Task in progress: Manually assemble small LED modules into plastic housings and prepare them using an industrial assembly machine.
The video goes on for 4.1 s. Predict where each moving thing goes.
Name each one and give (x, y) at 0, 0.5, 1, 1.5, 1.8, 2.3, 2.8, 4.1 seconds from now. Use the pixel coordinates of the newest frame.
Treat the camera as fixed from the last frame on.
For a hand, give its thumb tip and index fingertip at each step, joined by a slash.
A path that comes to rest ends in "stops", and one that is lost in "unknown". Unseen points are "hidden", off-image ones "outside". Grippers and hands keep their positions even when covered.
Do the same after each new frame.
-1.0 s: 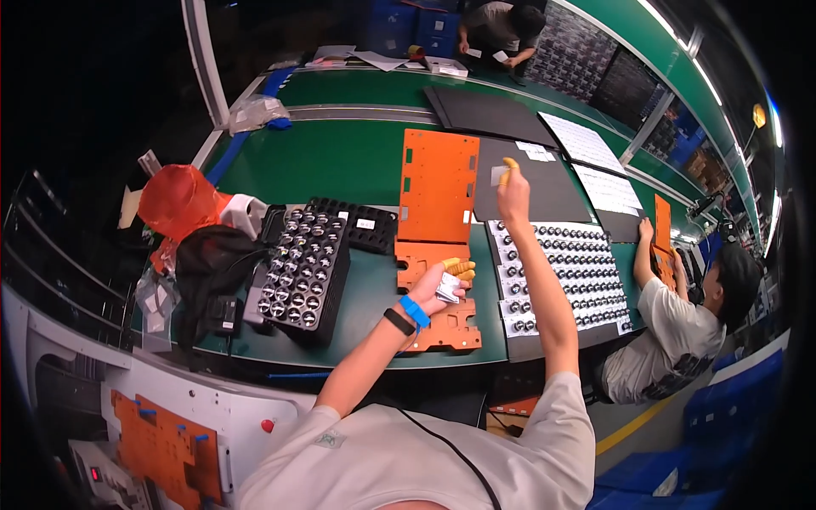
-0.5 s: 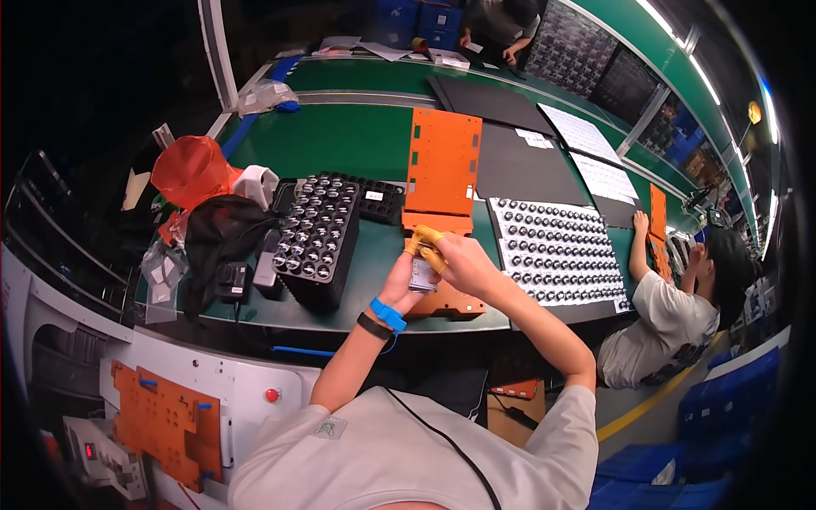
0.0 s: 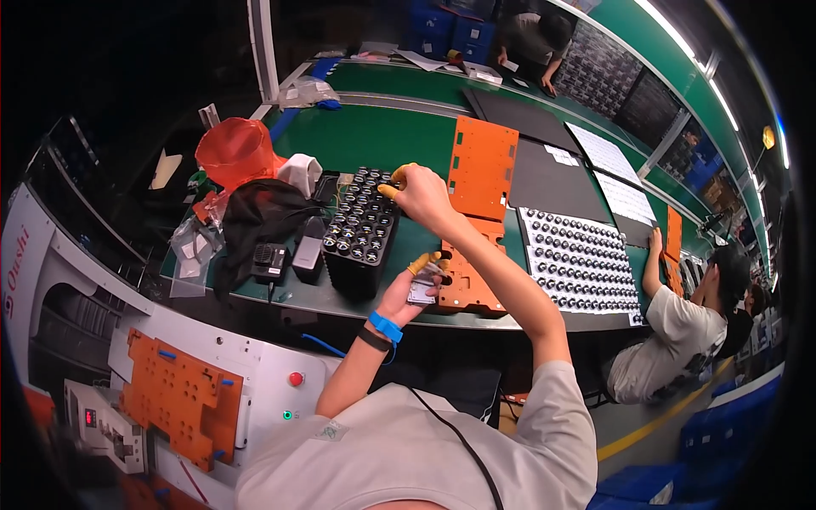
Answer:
stack of small white LED boards: (423, 289) (423, 296) (433, 286) (443, 294) (443, 297) (446, 291) (438, 287) (416, 311)
small square LED board: hidden (440, 274) (465, 271) (482, 275) (482, 280) (494, 265) (500, 256) hidden
small round black lens housing: (396, 186) (436, 192) (465, 284) (468, 291) (467, 296) hidden hidden hidden
left hand: (420, 255)/(438, 255) (422, 262)/(441, 262) (453, 290)/(456, 257) (468, 304)/(465, 262) (471, 309)/(467, 268) (472, 291)/(466, 271) (463, 283)/(457, 266) (409, 273)/(436, 272)
right hand: (383, 189)/(397, 179) (421, 195)/(432, 188) (471, 287)/(465, 273) (471, 299)/(468, 278) (470, 310)/(471, 285) (466, 305)/(476, 283) (495, 261)/(501, 259) (403, 182)/(411, 174)

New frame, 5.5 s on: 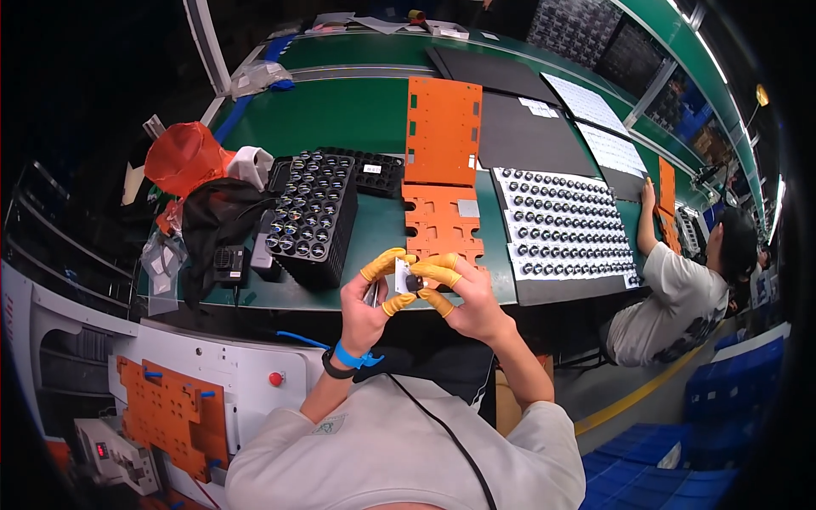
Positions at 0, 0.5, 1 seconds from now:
small square LED board: (402, 275) (409, 284) (414, 288)
left hand: (415, 295)/(398, 251) (422, 306)/(405, 262) (426, 309)/(409, 264)
right hand: (422, 293)/(418, 271) (432, 300)/(430, 286) (432, 307)/(431, 289)

